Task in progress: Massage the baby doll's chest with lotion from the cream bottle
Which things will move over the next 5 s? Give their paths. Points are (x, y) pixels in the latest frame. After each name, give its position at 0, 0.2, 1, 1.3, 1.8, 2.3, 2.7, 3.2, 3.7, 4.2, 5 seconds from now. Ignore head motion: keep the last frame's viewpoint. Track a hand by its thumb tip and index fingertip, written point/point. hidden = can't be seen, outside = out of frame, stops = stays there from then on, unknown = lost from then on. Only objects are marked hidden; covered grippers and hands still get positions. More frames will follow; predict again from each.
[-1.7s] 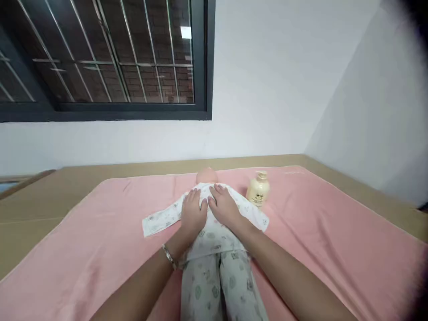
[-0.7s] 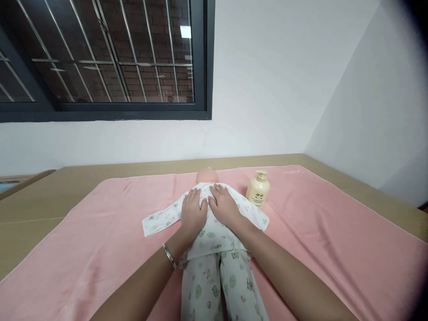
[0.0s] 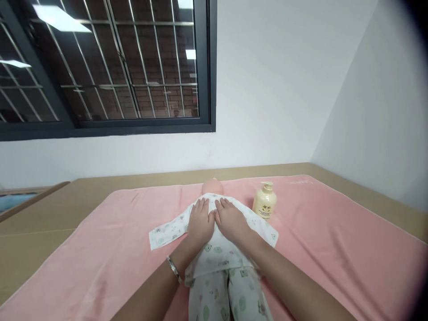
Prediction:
right hand: (216, 210)/(216, 200) (218, 212)/(217, 210) (217, 210)/(216, 204) (217, 209)/(215, 198) (218, 220)/(216, 207) (215, 211)/(216, 199) stops

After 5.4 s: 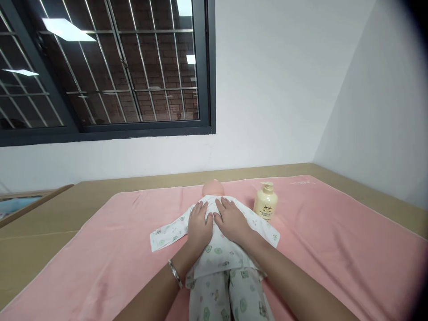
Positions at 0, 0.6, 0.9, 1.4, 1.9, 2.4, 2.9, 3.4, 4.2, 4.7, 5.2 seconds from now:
right hand: (216, 213)/(216, 199) (217, 215)/(218, 203) (217, 213)/(216, 200) (216, 213)/(215, 200) (216, 215)/(219, 203) (215, 213)/(216, 200) (216, 212)/(216, 199) (217, 213)/(215, 201) (216, 213)/(216, 202) (219, 210)/(219, 191) (215, 214)/(213, 201)

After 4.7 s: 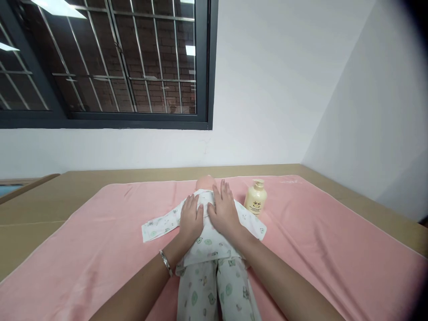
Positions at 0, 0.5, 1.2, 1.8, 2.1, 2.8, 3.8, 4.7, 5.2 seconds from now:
left hand: (200, 205)/(199, 196) (200, 205)/(200, 196) (217, 178)/(225, 178) (239, 190)/(248, 196) (199, 187)/(209, 184) (199, 193)/(215, 189) (217, 211)/(232, 204) unknown
right hand: (211, 204)/(212, 186) (207, 209)/(205, 196) (265, 178)/(260, 167) (250, 184)/(250, 184) (239, 184)/(249, 183) (230, 180)/(225, 170) (229, 213)/(222, 173) (180, 298)/(169, 221) (190, 233)/(185, 193)

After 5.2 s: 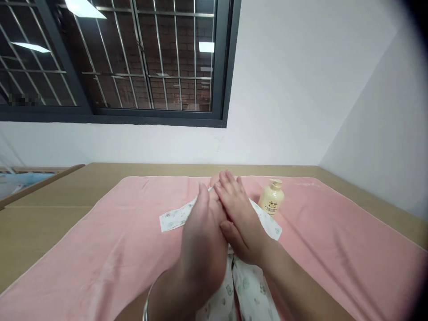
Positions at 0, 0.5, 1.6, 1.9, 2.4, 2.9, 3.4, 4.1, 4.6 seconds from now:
left hand: (207, 183)/(234, 177) (216, 182)/(218, 181) (209, 193)/(215, 190) (210, 194)/(215, 190) (215, 196)/(217, 190) (216, 198)/(217, 191) (215, 201)/(214, 191) (218, 200)/(221, 197) (217, 200)/(216, 191)
right hand: (222, 222)/(216, 184) (220, 203)/(216, 193) (215, 211)/(207, 200) (223, 199)/(225, 190) (223, 198)/(222, 189) (222, 200)/(219, 191) (225, 199)/(226, 193) (226, 199)/(226, 190) (225, 211)/(224, 198)

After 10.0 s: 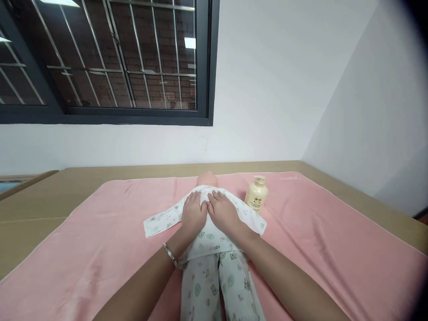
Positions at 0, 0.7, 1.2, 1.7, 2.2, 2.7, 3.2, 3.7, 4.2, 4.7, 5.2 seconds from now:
right hand: (209, 202)/(208, 195) (211, 200)/(210, 190) (209, 213)/(206, 202) (209, 202)/(209, 191) (209, 202)/(209, 191) (209, 202)/(209, 190) (210, 203)/(211, 193) (209, 206)/(209, 198) (211, 202)/(210, 191) stops

